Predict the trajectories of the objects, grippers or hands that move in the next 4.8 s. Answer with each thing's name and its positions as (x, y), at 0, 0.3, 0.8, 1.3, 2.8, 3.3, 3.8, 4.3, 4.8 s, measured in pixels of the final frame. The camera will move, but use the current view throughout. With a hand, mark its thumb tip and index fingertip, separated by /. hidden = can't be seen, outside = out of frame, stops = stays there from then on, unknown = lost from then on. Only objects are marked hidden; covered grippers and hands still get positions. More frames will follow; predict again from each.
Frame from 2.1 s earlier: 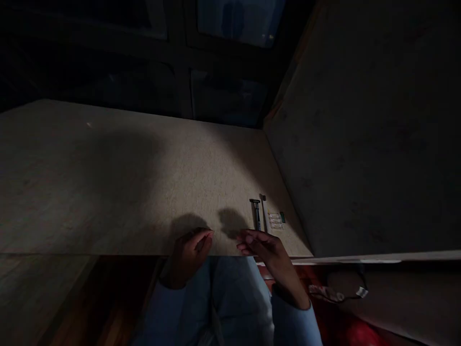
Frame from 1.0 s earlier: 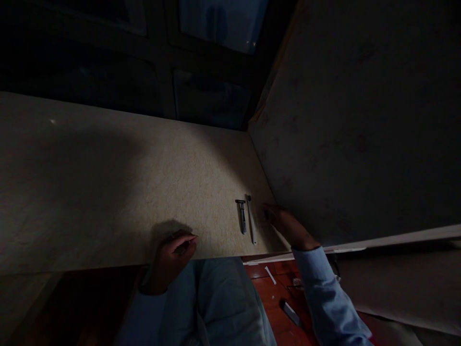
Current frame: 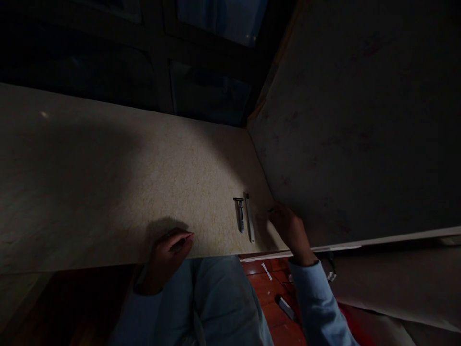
right hand: (270, 214)/(269, 205) (259, 218)/(262, 210) (257, 219)/(263, 211) (252, 228)/(253, 222) (205, 239)/(203, 231) (202, 239)/(194, 235) (200, 238)/(194, 233) (205, 240)/(199, 235) (254, 232)/(248, 225)

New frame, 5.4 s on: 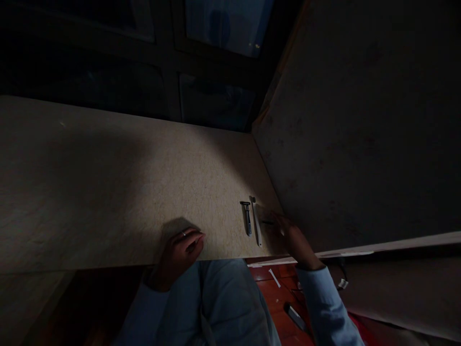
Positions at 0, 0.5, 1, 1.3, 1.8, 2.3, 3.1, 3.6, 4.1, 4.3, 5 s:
clear plastic razor blade case: (267, 222) (218, 215) (144, 217) stops
silver and black razor handle: (247, 219) (247, 219) (247, 219) (247, 219) (247, 219) (247, 219) (246, 214) (230, 218) (121, 228) stops
white toothbrush with dark bristles: (256, 221) (256, 221) (256, 221) (256, 221) (256, 221) (256, 221) (254, 222) (254, 220) (251, 223) (228, 232) (159, 221)
dark razor cartridge head: (245, 203) (245, 203) (245, 203) (245, 203) (245, 203) (245, 203) (245, 203) (233, 205) (125, 212) stops
right hand: (273, 228)/(267, 213) (221, 226)/(219, 206) (145, 226)/(144, 212) (145, 228)/(144, 215) (164, 230)/(158, 227) (263, 221)/(258, 220) (255, 222)/(257, 224) (254, 224)/(257, 227) (252, 228)/(255, 233) (231, 236)/(235, 241) (165, 223)/(166, 230)

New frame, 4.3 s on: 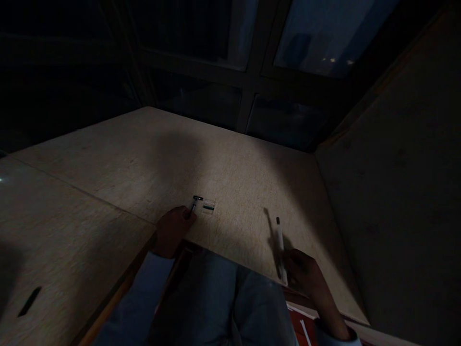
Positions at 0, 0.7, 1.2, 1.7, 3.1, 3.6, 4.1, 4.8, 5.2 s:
silver and black razor handle: (192, 210) (191, 208) (191, 208) (193, 206) (194, 208) (194, 208) (194, 208) (197, 199) (193, 204)
white toothbrush with dark bristles: (281, 250) (220, 214) (213, 213) stops
left hand: (192, 213)/(189, 220) (191, 211)/(191, 209) (191, 210)/(191, 209) (192, 210)/(191, 206) (256, 239)/(261, 240) (256, 239)/(261, 239) (256, 239)/(261, 240) (198, 203)/(201, 199) (195, 204)/(196, 205)
right hand: (281, 255)/(282, 262) (222, 217)/(220, 223) (212, 218)/(212, 224) (279, 230)/(276, 238) (284, 238)/(277, 240) stops

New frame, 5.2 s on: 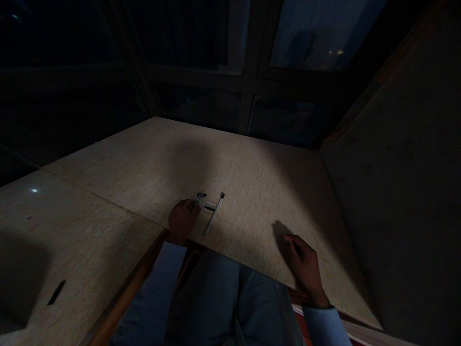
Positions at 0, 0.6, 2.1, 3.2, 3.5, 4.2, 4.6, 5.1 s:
silver and black razor handle: (195, 205) (262, 234) (273, 249) (277, 248) (276, 249) (276, 250) (276, 249) (268, 246)
dark razor cartridge head: (202, 194) (271, 211) (287, 242) (290, 243) (290, 244) stops
left hand: (197, 205)/(198, 206) (267, 225)/(265, 224) (281, 239)/(278, 252) (286, 241)/(278, 255) (287, 241)/(281, 256) (287, 244)/(282, 257) (286, 243)/(280, 257) (279, 233)/(278, 247)
right hand: (286, 238)/(281, 240) (287, 236)/(280, 239) (287, 250)/(284, 234) (292, 251)/(285, 237) (292, 251)/(285, 238) (295, 258)/(287, 241) (291, 258)/(288, 241) (290, 254)/(288, 242)

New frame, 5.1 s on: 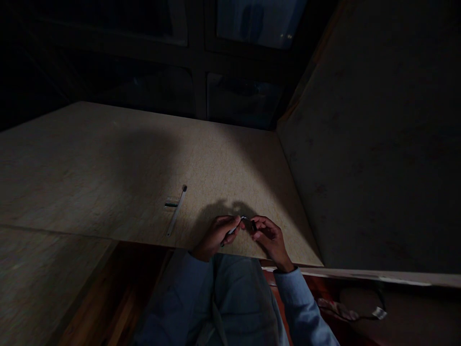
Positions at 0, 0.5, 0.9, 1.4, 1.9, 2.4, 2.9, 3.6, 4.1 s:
left hand: (241, 216)/(243, 228) (230, 212)/(237, 217) (231, 211)/(236, 216) (235, 212)/(240, 214) (240, 211)/(244, 212) (242, 215)/(243, 214) (214, 211)/(216, 210) (234, 234)/(237, 219) (237, 243)/(247, 236)
right hand: (252, 233)/(251, 222) (250, 230)/(250, 219) (248, 231)/(250, 219) (247, 232)/(251, 221) (248, 231)/(251, 221) (247, 230)/(250, 220) (247, 229)/(250, 219) (246, 230)/(249, 221) (234, 244)/(235, 239)

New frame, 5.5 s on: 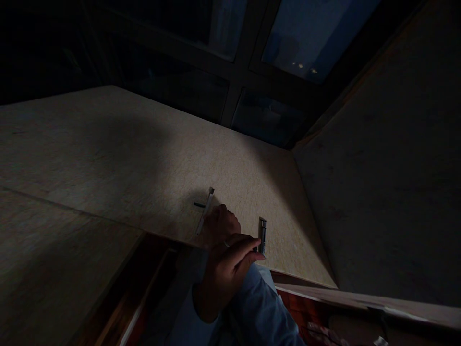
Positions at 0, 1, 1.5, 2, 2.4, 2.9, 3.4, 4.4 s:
white toothbrush with dark bristles: (205, 210) (228, 210) (262, 228) (260, 223) (275, 231) (282, 236) (287, 240) (288, 246)
dark razor cartridge head: hidden (243, 234) (240, 225) (241, 222) (250, 225) (267, 226) (273, 231) (262, 224)
left hand: (260, 252)/(268, 245) (249, 236)/(249, 230) (240, 224)/(238, 220) (234, 223)/(240, 218) (244, 222)/(249, 220) (264, 224)/(265, 222) (271, 229)/(273, 225) (256, 223)/(264, 222)
right hand: (208, 216)/(211, 213) (229, 226)/(229, 228) (255, 231)/(254, 236) (258, 234)/(252, 234) (267, 235)/(261, 231) (273, 242)/(268, 228) (280, 241)/(273, 230) (293, 254)/(280, 264)

